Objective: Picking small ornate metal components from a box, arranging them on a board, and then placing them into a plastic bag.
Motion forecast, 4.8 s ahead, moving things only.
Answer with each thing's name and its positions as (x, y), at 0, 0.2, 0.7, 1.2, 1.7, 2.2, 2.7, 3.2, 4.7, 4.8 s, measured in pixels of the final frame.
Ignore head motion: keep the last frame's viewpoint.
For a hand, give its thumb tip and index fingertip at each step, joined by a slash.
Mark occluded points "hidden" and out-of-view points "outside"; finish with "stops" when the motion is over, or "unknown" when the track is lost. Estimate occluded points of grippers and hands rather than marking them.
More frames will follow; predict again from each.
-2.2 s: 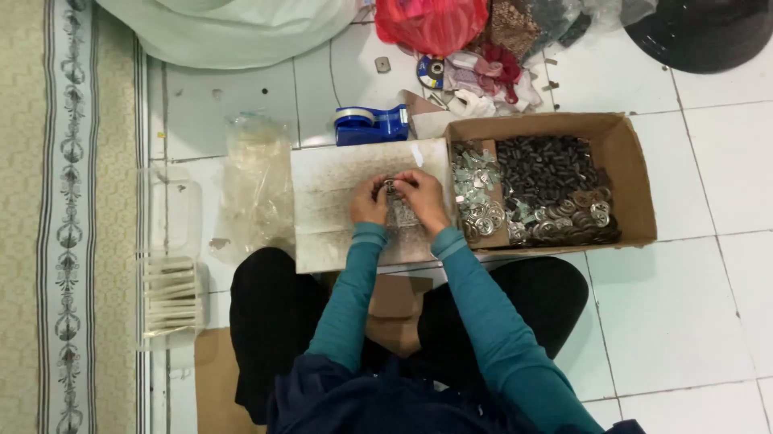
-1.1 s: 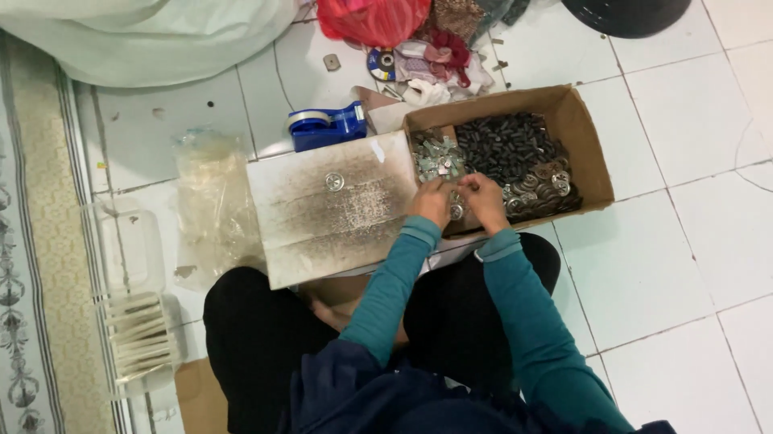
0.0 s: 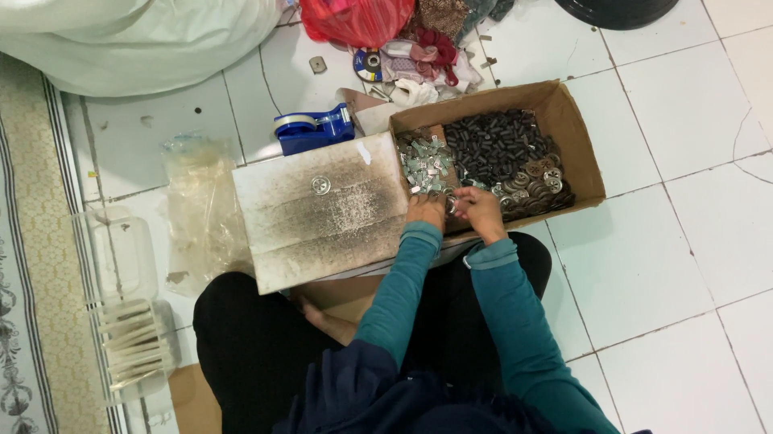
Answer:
ornate round silver buckle: (452, 203) (448, 205) (447, 197) (440, 197) (329, 197) (320, 195) stops
left hand: (435, 211)/(441, 201) (432, 214)/(439, 203) (435, 210)/(438, 202) (441, 205)/(439, 187) (321, 198)/(314, 200) (317, 198)/(310, 192) (435, 208)/(439, 192) (430, 198)/(432, 192) (316, 220)/(309, 219) (316, 221)/(310, 219)
right hand: (456, 204)/(455, 193) (453, 206)/(451, 197) (454, 204)/(452, 196) (446, 196)/(448, 189) (330, 196)/(332, 189) (320, 193)/(326, 189) (450, 183)/(452, 178) (447, 195)/(444, 187) (321, 212)/(323, 205) (320, 215)/(325, 207)

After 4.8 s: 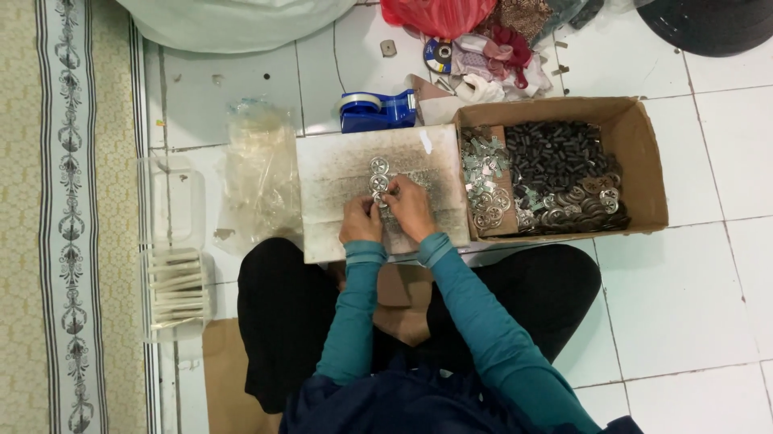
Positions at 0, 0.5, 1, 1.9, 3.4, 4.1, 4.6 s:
ornate round silver buckle: hidden hidden hidden (494, 193) (380, 218) stops
left hand: (377, 206)/(371, 203) (465, 196)/(470, 189) (487, 217)/(484, 204) (494, 200)/(494, 185) (493, 222)/(502, 203) (489, 204)/(492, 191) (448, 212)/(443, 194)
right hand: (384, 200)/(390, 193) (481, 181)/(486, 178) (510, 204)/(512, 197) (506, 192)/(511, 189) (513, 195)/(516, 191) (504, 200)/(507, 194) (453, 204)/(458, 196)

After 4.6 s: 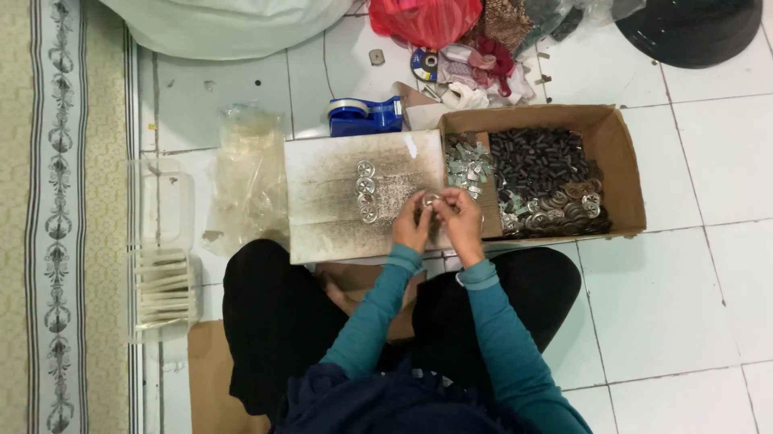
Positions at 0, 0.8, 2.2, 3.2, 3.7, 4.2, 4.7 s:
ornate round silver buckle: (430, 200) hidden (368, 223) stops
ornate round silver buckle: hidden hidden (484, 197) (380, 179) stops
left hand: (430, 209)/(426, 192) (408, 209)/(409, 199) (473, 196)/(478, 186) (376, 188)/(371, 176) (457, 196)/(460, 190) (468, 212)/(468, 214) (466, 196)/(464, 176)
right hand: (435, 201)/(440, 194) (421, 202)/(423, 195) (496, 199)/(497, 197) (382, 171)/(385, 167) (473, 177)/(476, 174) (484, 208)/(481, 201) (475, 190)/(479, 187)

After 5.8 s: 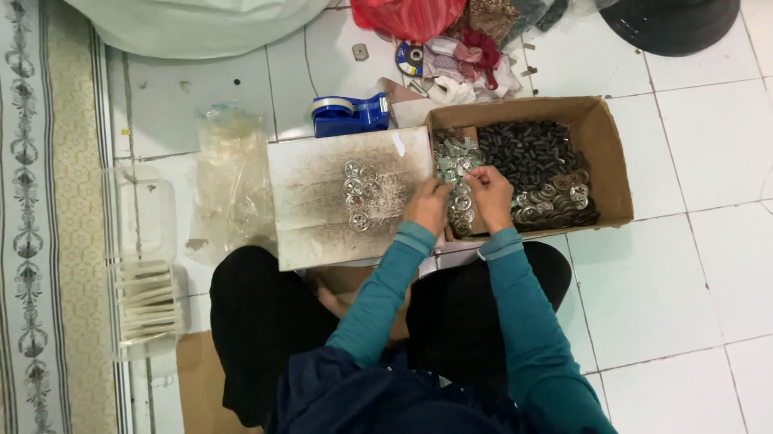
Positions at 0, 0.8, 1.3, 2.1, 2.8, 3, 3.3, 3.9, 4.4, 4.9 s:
ornate round silver buckle: hidden (470, 191) (397, 203) (372, 202) stops
ornate round silver buckle: hidden hidden hidden hidden hidden hidden (459, 209) (456, 212) (465, 208) (381, 217)
ornate round silver buckle: hidden hidden hidden hidden hidden hidden (457, 206) (453, 212) (449, 211) (368, 236)
left hand: (444, 201)/(453, 185) (465, 203)/(462, 182) (393, 207)/(391, 195) (426, 201)/(427, 194) (451, 215)/(454, 215) (453, 216)/(456, 214) (455, 204)/(459, 194) (449, 211)/(450, 200) (448, 211)/(449, 203) (365, 232)/(366, 226)
right hand: (466, 179)/(471, 175) (475, 194)/(475, 190) (401, 204)/(404, 197) (445, 185)/(449, 182) (473, 218)/(470, 221) (471, 214)/(466, 211) (466, 202)/(470, 195) (464, 208)/(463, 202) (471, 203)/(470, 200) (387, 210)/(385, 206)

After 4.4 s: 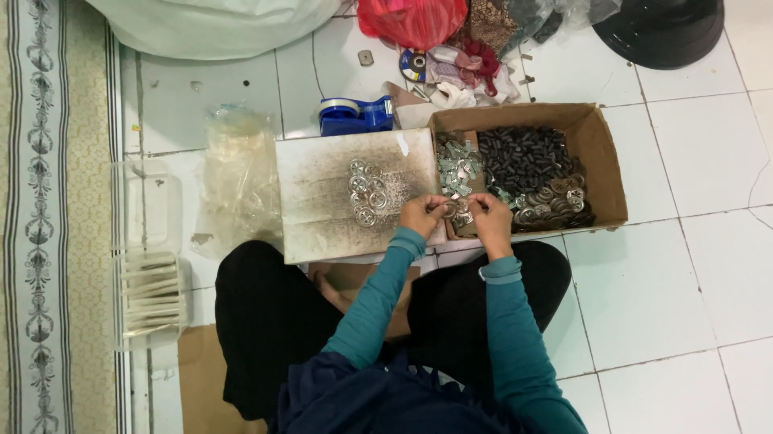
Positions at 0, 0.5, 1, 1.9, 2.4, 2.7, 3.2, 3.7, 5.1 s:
ornate round silver buckle: (464, 207) (383, 215) (381, 215) hidden hidden hidden hidden hidden hidden
ornate round silver buckle: (448, 209) (370, 231) (375, 228) stops
small clear plastic bag: hidden hidden hidden hidden hidden hidden (240, 175) (207, 192) (355, 214)
left hand: (447, 210)/(448, 203) (367, 228)/(367, 223) (375, 230)/(376, 223) (365, 234)/(368, 223) (325, 228)/(329, 218) (246, 235)/(243, 222) (231, 236)/(220, 220) (201, 245)/(173, 242) (323, 237)/(323, 231)
right hand: (469, 202)/(468, 199) (388, 207)/(386, 204) (381, 233)/(380, 224) (380, 230)/(381, 212) (340, 225)/(336, 211) (258, 223)/(248, 217) (234, 211)/(228, 208) (234, 194)/(241, 195) (387, 172)/(385, 173)

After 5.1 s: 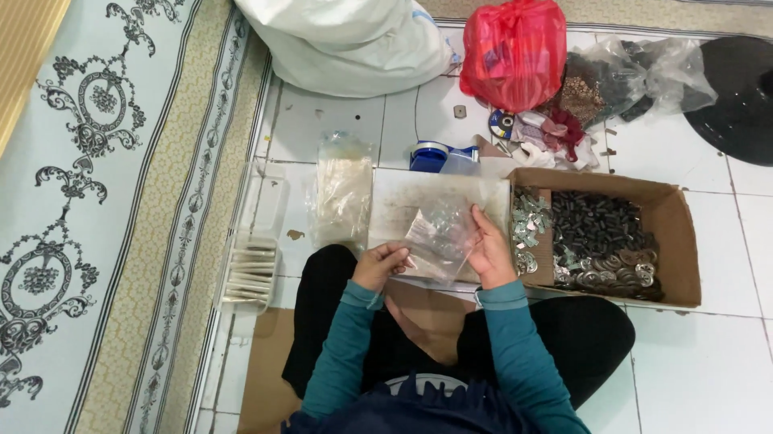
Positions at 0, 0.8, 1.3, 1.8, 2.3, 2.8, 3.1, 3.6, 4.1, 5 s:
ornate round silver buckle: (451, 249) (451, 249) (451, 249) (451, 249) (454, 249) (458, 248) (461, 231) (458, 244) (460, 246) hidden
small clear plastic bag: (440, 237) (436, 228) (365, 264) (384, 283) (388, 264) (410, 239) (404, 238) (393, 233) (406, 236) (404, 229)
left hand: (406, 251)/(407, 247) (385, 277)/(382, 280) (386, 278)/(370, 286) (392, 306)/(393, 275) (400, 266)/(404, 255) (416, 234)/(423, 241) (414, 227)/(423, 226) (390, 220)/(402, 208) (405, 227)/(418, 212) (394, 226)/(408, 198)
right hand: (477, 206)/(475, 207) (465, 223)/(461, 227) (375, 305)/(388, 292) (415, 294)/(416, 293) (450, 253)/(455, 240) (457, 254)/(461, 247) (464, 232)/(466, 220) (459, 225)/(458, 214) (460, 247)/(461, 240) (451, 235)/(454, 219)

